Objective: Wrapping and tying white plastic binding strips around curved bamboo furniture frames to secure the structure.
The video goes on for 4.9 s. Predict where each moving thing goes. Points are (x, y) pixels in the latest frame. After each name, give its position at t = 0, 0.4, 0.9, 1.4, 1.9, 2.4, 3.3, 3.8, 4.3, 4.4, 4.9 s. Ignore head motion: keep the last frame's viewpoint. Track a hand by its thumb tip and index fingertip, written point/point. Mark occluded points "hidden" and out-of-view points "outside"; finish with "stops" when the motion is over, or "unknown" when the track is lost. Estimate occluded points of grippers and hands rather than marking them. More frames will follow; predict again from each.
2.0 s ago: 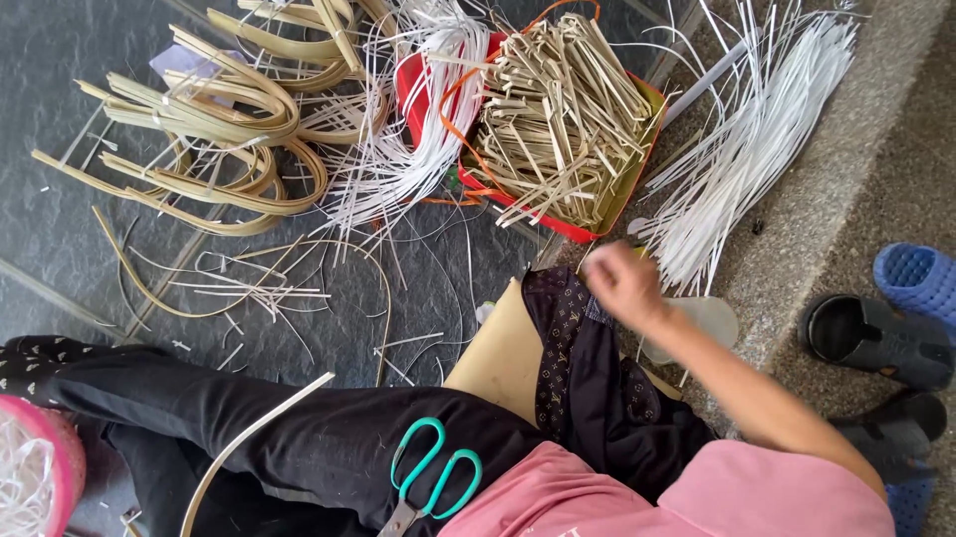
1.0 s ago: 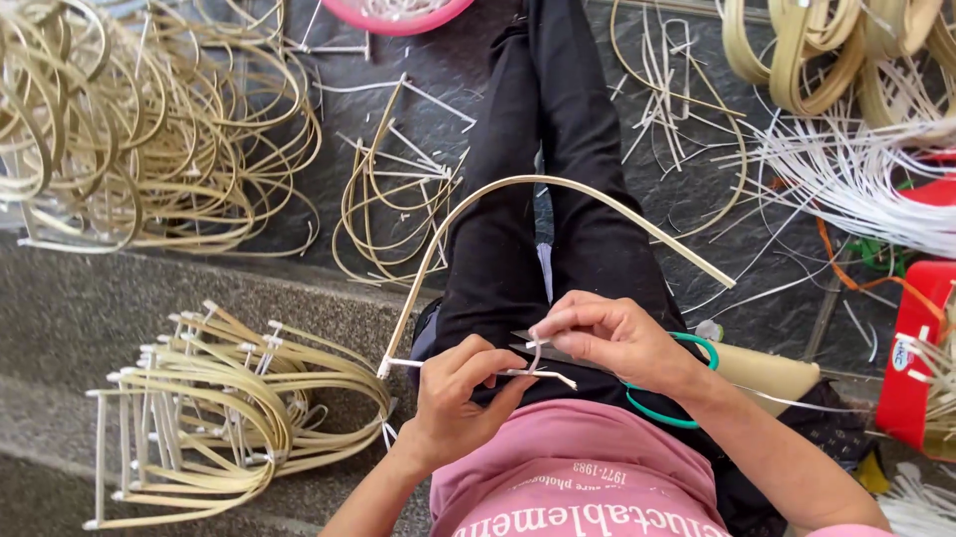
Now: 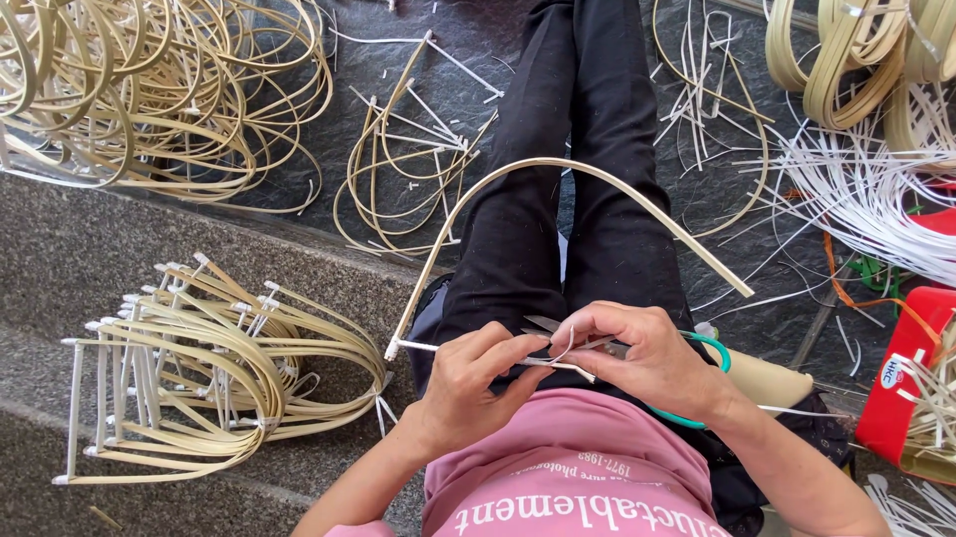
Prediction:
curved bamboo frame with white crossbar: (490, 178) (486, 178) (484, 175) (478, 194) (469, 198) (476, 200) (473, 195) (471, 205) (473, 196) (473, 196) (448, 185)
white plastic binding strip: (642, 365) (641, 370) (599, 355) (623, 287) (614, 269) (608, 275) (597, 296) (585, 284) (644, 359) (583, 309) (530, 348)
left hand: (547, 370)/(540, 340) (548, 370)/(540, 357) (535, 362)/(533, 351) (531, 309)/(534, 302) (534, 342)/(544, 322) (521, 300)/(531, 294) (523, 309)/(529, 292) (531, 313)/(533, 303) (536, 329)/(525, 327) (531, 326)/(521, 322) (524, 320)/(516, 317)
right hand: (572, 356)/(558, 343) (582, 365)/(561, 352) (555, 341)/(556, 349) (602, 333)/(599, 330) (557, 283)/(562, 281) (589, 304)/(580, 306) (573, 265)/(559, 261) (583, 288)/(566, 270) (557, 317)/(551, 303) (550, 311)/(547, 296) (538, 363)/(546, 354)

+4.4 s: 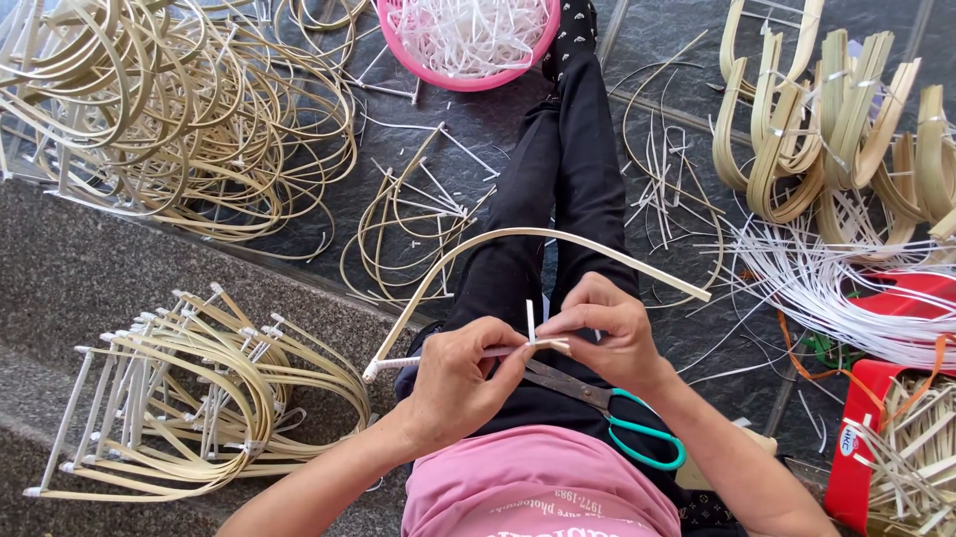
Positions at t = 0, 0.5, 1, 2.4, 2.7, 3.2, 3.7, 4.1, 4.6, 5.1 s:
curved bamboo frame with white crossbar: (487, 236) (467, 225) (465, 228) (479, 246) (471, 250) (469, 253) (474, 261) (493, 249) (508, 253) (502, 260)
white plastic binding strip: (575, 340) (528, 368) (582, 410) (577, 313) (555, 373) (583, 319) (565, 338) (567, 423) (605, 378) (600, 403)
left hand: (529, 351)/(520, 348) (524, 345)/(517, 342) (514, 356)/(512, 348) (537, 379)/(533, 361) (521, 353)/(518, 337) (544, 385)/(536, 378) (531, 373)/(526, 362) (544, 361)/(551, 352) (539, 345)/(556, 340) (562, 362)/(576, 364)
right hand: (546, 343)/(544, 328) (534, 383)/(543, 373) (545, 358)/(546, 375) (567, 272)/(564, 299) (577, 377)/(588, 395) (618, 289)/(607, 320) (581, 334)/(587, 349) (583, 456)/(581, 483) (645, 372)/(641, 347) (586, 378)/(568, 365)

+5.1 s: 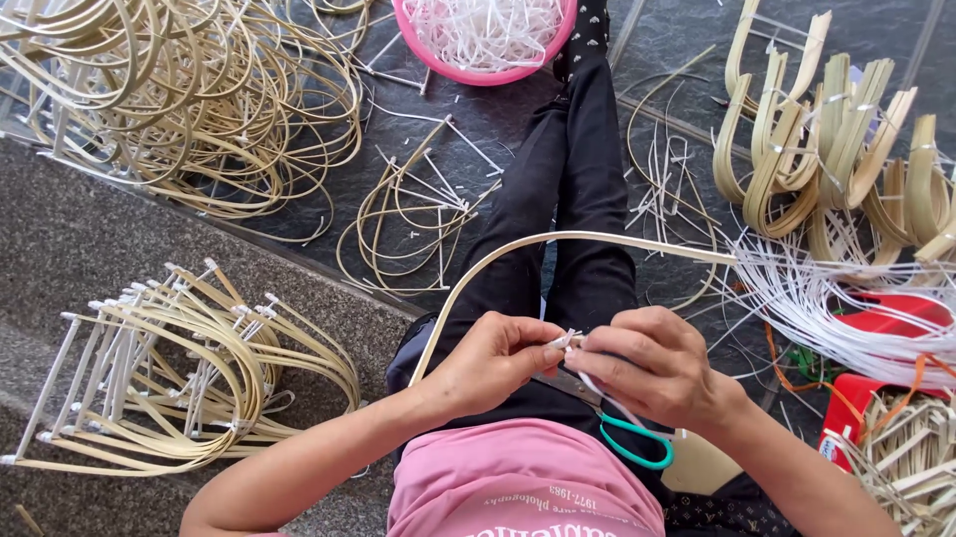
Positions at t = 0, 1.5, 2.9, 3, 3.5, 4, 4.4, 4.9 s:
curved bamboo frame with white crossbar: (508, 246) (401, 307) (349, 414) (349, 414) (350, 417) (354, 416) (358, 408) (359, 409)
white plastic binding strip: (600, 391) (637, 360) (623, 378) (627, 381) (607, 410) (617, 402) (625, 418) (613, 488)
left hand: (562, 351)/(574, 354) (597, 277)/(599, 271) (560, 390)/(547, 368) (559, 392)/(547, 373) (560, 400)/(550, 386) (570, 413)/(557, 393) (553, 398)/(555, 385) (565, 403)/(567, 381)
right hand: (587, 366)/(571, 351) (617, 310)/(620, 304) (561, 349)/(562, 350) (560, 350)/(559, 351) (558, 376)/(550, 369) (559, 371)/(556, 367) (574, 378)/(570, 371) (592, 449)/(587, 435)

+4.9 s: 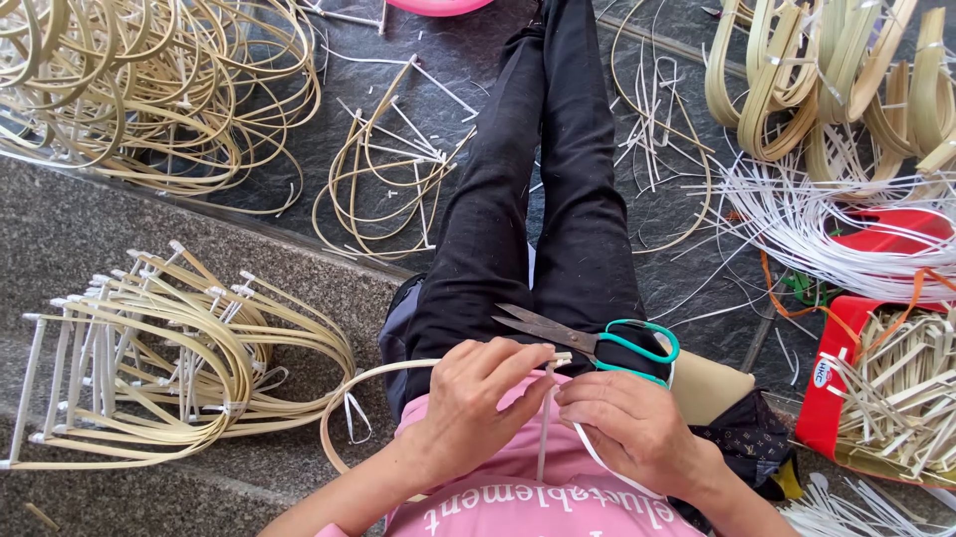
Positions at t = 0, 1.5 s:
curved bamboo frame with white crossbar: (329, 406) (334, 313)
white plastic binding strip: (600, 459) (649, 435)
left hand: (547, 379)/(548, 357) (586, 398)/(597, 347)
right hand: (578, 421)/(572, 408) (613, 416)/(617, 405)

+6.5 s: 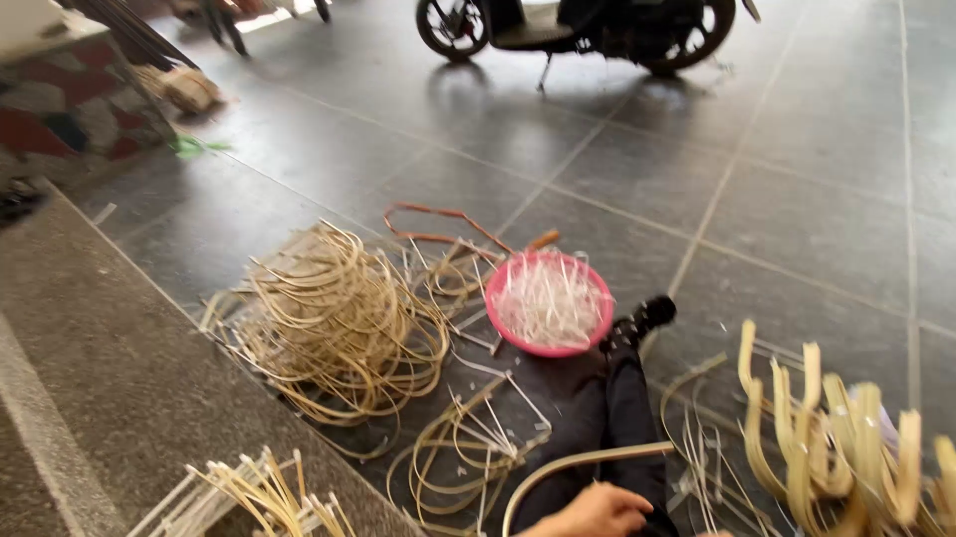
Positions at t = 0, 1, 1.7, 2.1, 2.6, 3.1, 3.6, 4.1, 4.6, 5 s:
curved bamboo frame with white crossbar: (530, 479) (495, 487) (449, 527) outside (456, 506) (457, 502) (471, 502) (481, 499) (478, 491) (470, 495)
left hand: (635, 514)/(644, 502) (641, 486)/(657, 476) outside outside outside outside outside outside outside outside
right hand: outside/(697, 536) (672, 536)/(675, 529) outside outside outside outside outside outside outside outside

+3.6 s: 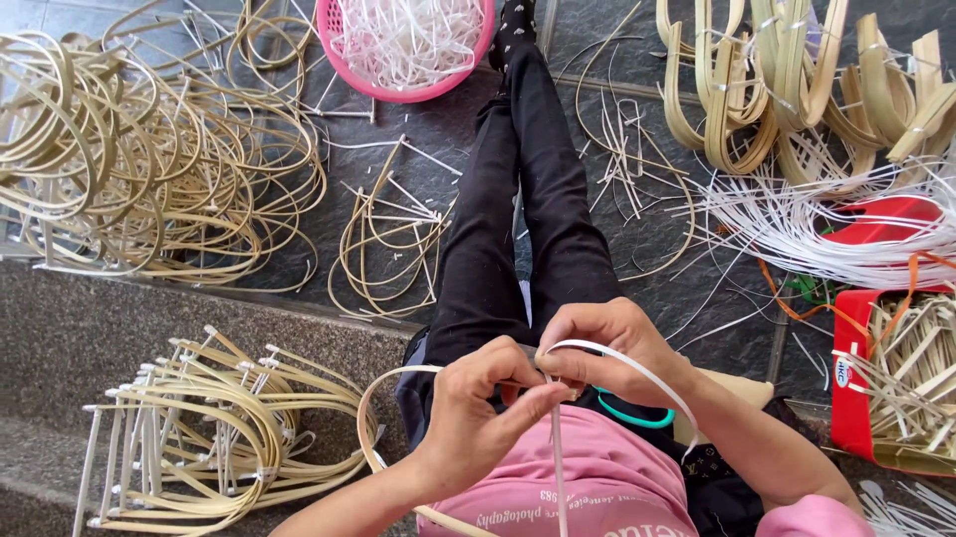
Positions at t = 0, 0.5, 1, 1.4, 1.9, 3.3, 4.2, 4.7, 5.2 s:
curved bamboo frame with white crossbar: (361, 415) (369, 410) (357, 411) (351, 417) (354, 410) (399, 413) (385, 428) (387, 429) (389, 437)
white plastic binding strip: (639, 367) (646, 370) (649, 394) (627, 421) (688, 450) (700, 371) (647, 426) (554, 313) (576, 325)
left hand: (561, 391)/(540, 391) (564, 397)/(543, 389) (570, 407)/(561, 391) (559, 403)/(567, 390) (558, 391)/(578, 365) (536, 313)/(550, 300) (528, 320)/(542, 304) (542, 363)/(561, 347) (551, 374)/(569, 351)
right hand: (551, 362)/(548, 361) (555, 359)/(552, 362) (571, 372)/(572, 366) (576, 383)/(578, 374) (601, 394)/(610, 410) (631, 323)/(623, 296) (564, 339)/(555, 315) (565, 321)/(554, 338) (594, 299)/(595, 317)

